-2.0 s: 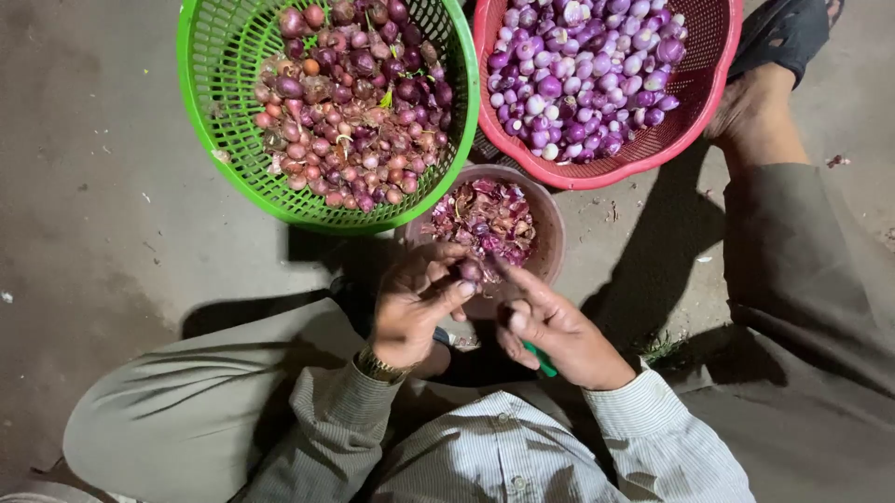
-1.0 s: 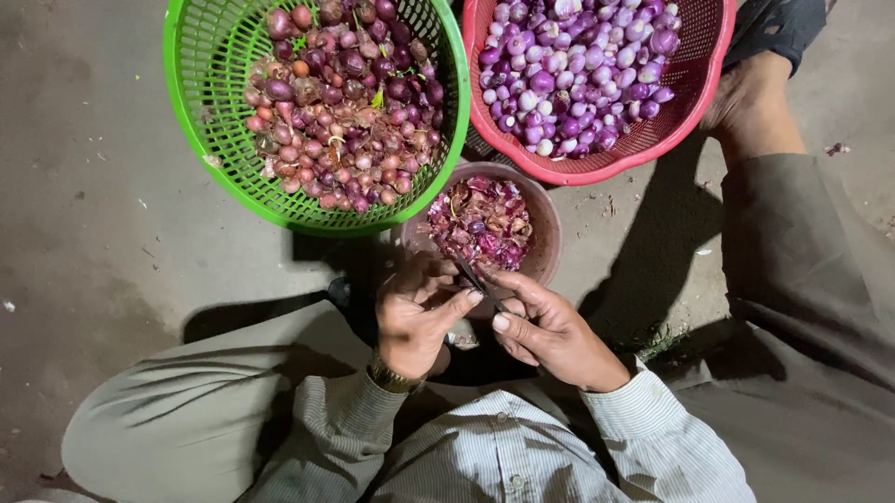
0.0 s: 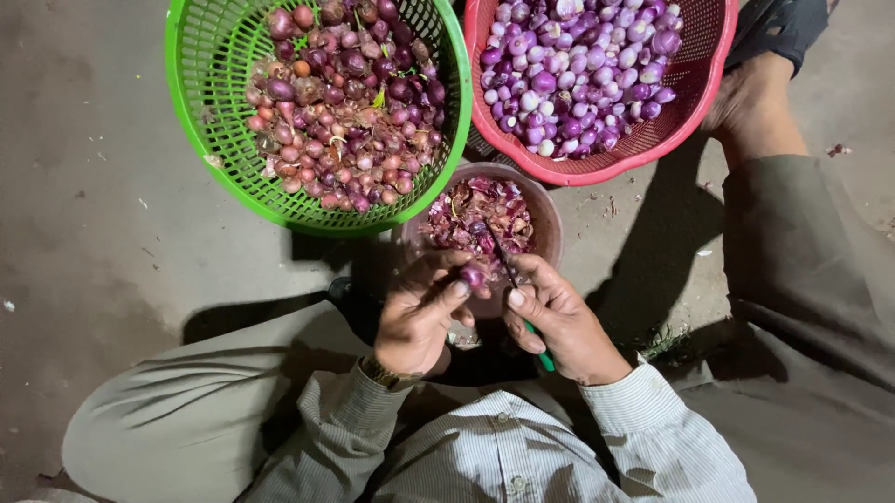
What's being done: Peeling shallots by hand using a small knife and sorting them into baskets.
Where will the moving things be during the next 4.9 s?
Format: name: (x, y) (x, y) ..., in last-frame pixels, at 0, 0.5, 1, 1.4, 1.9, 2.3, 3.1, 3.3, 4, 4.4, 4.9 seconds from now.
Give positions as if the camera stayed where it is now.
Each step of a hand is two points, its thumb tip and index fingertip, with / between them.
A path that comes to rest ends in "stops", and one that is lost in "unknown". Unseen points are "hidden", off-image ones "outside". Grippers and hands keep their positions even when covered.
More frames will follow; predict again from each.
small knife with green handle: (516, 293) (501, 315) (504, 310) (509, 299) (506, 299) (507, 309) (503, 308) (516, 298) (506, 311) (508, 302) (504, 309)
left hand: (463, 287)/(467, 256) (465, 288)/(450, 266) (486, 300)/(466, 279) (473, 291)/(468, 267) (481, 296)/(471, 271) (469, 293)/(461, 263) (471, 288)/(460, 271) (466, 289)/(463, 269) (471, 288)/(455, 272) (473, 292)/(459, 273) (477, 294)/(466, 273)
right hand: (517, 292)/(504, 259) (501, 332)/(488, 271) (504, 321)/(488, 274) (511, 305)/(502, 272) (509, 306)/(498, 276) (506, 324)/(496, 267) (507, 319)/(494, 269) (518, 308)/(506, 260) (504, 321)/(488, 265) (514, 309)/(499, 269) (506, 322)/(492, 268)

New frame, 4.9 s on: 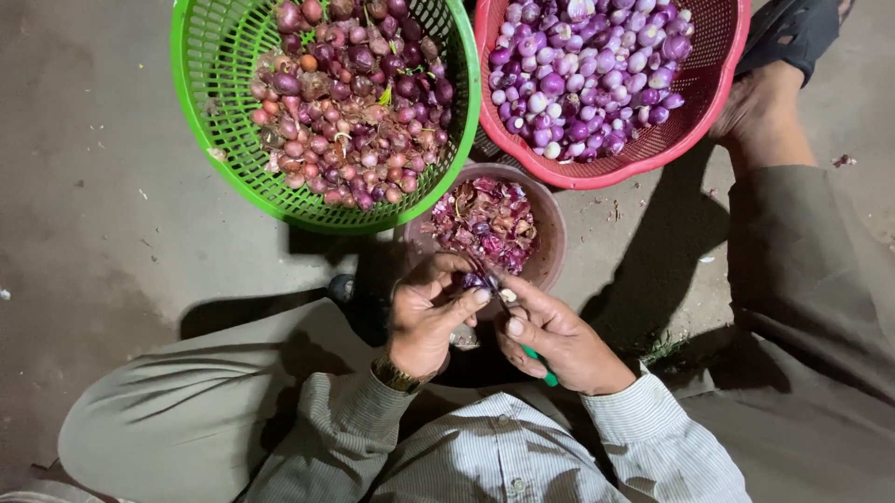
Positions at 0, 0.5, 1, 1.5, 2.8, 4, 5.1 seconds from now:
small knife with green handle: (508, 312) (522, 299) (520, 312) (520, 304) (507, 316) (514, 306) (522, 298)
right hand: (510, 324)/(497, 270) (523, 302)/(509, 261) (516, 320)/(503, 252) (520, 302)/(507, 259) (506, 328)/(494, 273) (517, 316)/(503, 274) (524, 307)/(513, 263)

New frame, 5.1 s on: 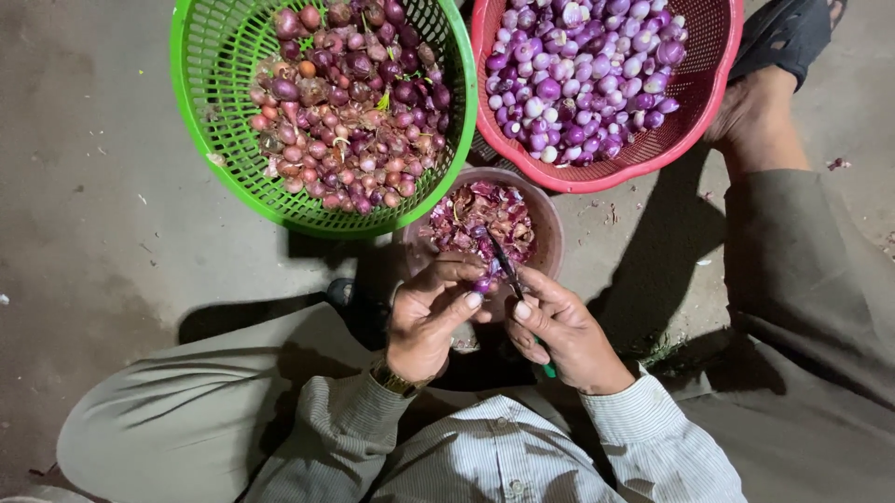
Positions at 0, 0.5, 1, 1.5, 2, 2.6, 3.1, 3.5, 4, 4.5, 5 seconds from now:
small knife with green handle: (520, 299) (510, 320) (519, 305) (523, 298) (524, 285) (500, 291) (510, 295) (502, 317) (503, 316) (506, 308) (515, 300)
small pinkish shallot: hidden hidden hidden hidden hidden hidden (461, 243) (455, 283) (470, 290) (468, 281) (451, 260)
left hand: (478, 296)/(477, 276) (480, 299)/(466, 278) (480, 299)/(460, 273) (473, 294)/(460, 269) (502, 161)/(488, 126) (402, 129)/(402, 111) (472, 263)/(464, 233) (470, 295)/(453, 280) (482, 297)/(473, 296) (478, 284)/(474, 265) (451, 279)/(444, 247)
right hand: (522, 308)/(511, 264) (509, 335)/(498, 269) (520, 316)/(507, 265) (522, 295)/(509, 254) (506, 279)/(500, 298) (491, 296)/(480, 259) (516, 299)/(500, 251) (501, 333)/(485, 278) (499, 318)/(483, 279) (504, 311)/(491, 281) (513, 313)/(501, 265)

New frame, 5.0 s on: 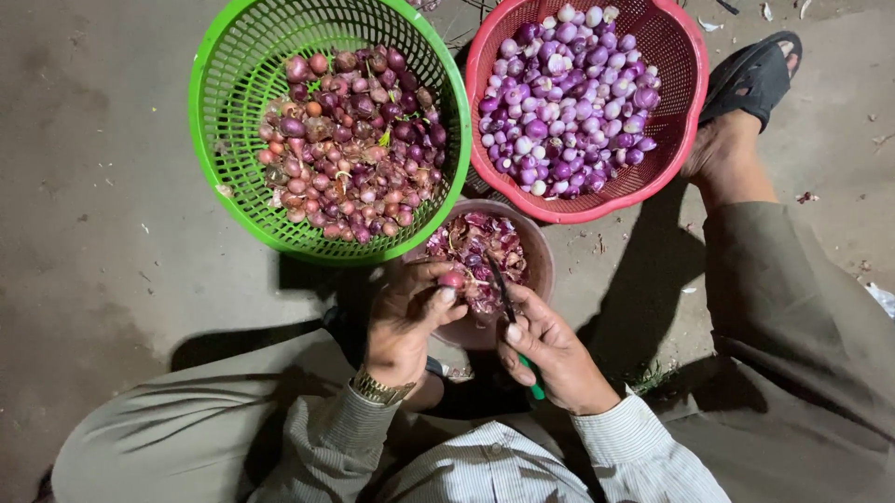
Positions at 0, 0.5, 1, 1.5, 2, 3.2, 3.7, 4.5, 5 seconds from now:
small knife with green handle: (512, 320) (499, 336) (501, 334) (510, 318) (511, 326) (506, 325) (514, 326) stops
small pinkish shallot: (450, 281) (461, 300) (468, 306) (480, 303) stops
left hand: (451, 299)/(444, 269) (464, 308)/(453, 295) (489, 309)/(472, 301) (494, 311)/(482, 296) (472, 304)/(469, 285) (488, 312)/(474, 296) (478, 309)/(474, 282) stops
right hand: (510, 332)/(498, 286) (502, 345)/(484, 297) (501, 334)/(486, 302) (508, 322)/(502, 300) (511, 337)/(497, 297) (506, 334)/(491, 296) (513, 333)/(501, 277) (511, 327)/(503, 292) (516, 330)/(506, 285)

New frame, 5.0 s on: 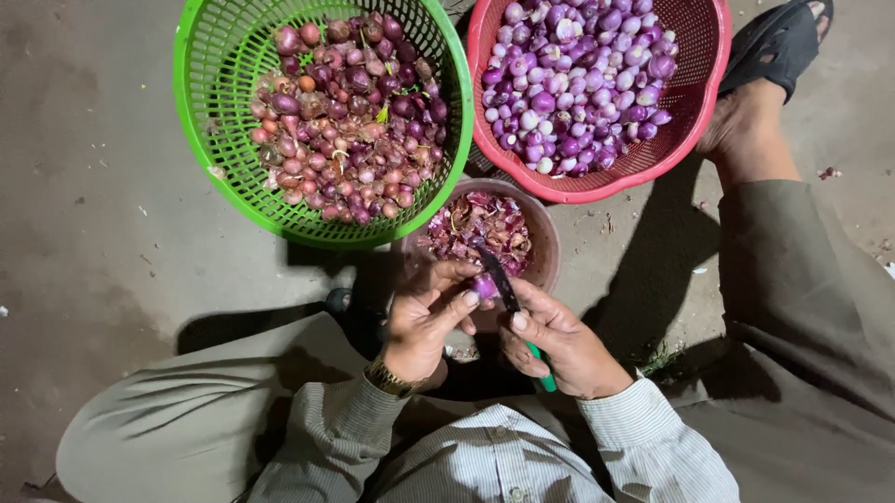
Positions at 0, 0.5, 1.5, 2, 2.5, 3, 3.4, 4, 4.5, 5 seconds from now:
small knife with green handle: (516, 313) (520, 304) (525, 289) (509, 298) (505, 297) (503, 308) (507, 316) (499, 324) (498, 319) (511, 297)
small pinkish shallot: (484, 286) (477, 280) (553, 171) hidden hidden hidden hidden hidden hidden hidden
reddish purple shallot: hidden hidden hidden hidden hidden (454, 248) (462, 282) (456, 289) (463, 295) (457, 281)
left hand: (474, 295)/(473, 270) (464, 285)/(471, 262) (554, 175)/(543, 144) (373, 142)/(376, 130) (408, 169)/(406, 153) (450, 250)/(447, 233) (472, 300)/(462, 267) (480, 302)/(458, 276) (485, 302)/(468, 285) (446, 281)/(448, 260)
right hand: (518, 320)/(508, 273) (522, 308)/(513, 269) (521, 284)/(524, 248) (506, 306)/(508, 258) (498, 307)/(502, 252) (514, 304)/(495, 261) (514, 314)/(495, 270) (502, 336)/(487, 279) (497, 321)/(484, 283) (512, 297)/(505, 271)

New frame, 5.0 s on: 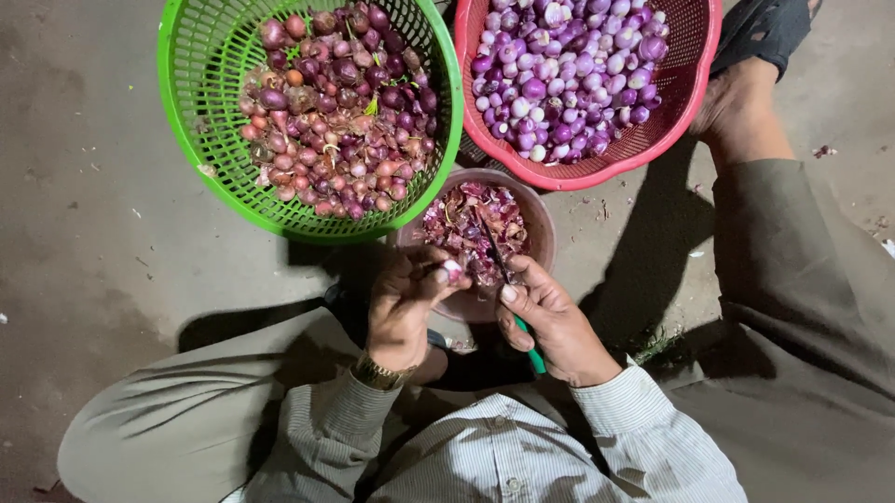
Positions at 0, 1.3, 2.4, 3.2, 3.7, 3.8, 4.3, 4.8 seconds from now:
small knife with green handle: (509, 289) (501, 309) (504, 311) (506, 303) (503, 308) (503, 304) (505, 300) (509, 293)
reddish purple shallot: (453, 274) (459, 280) (471, 279) stops
left hand: (443, 274)/(443, 253) (477, 286)/(454, 272) (465, 288)/(458, 262) (463, 280)/(458, 263) (474, 289)/(462, 262) (473, 287)/(460, 257) stops
right hand: (509, 289)/(502, 262) (500, 324)/(487, 269) (504, 318)/(488, 267) (504, 307)/(489, 265) (503, 321)/(488, 260) (504, 316)/(488, 268) (507, 306)/(494, 268) (508, 297)/(496, 261)

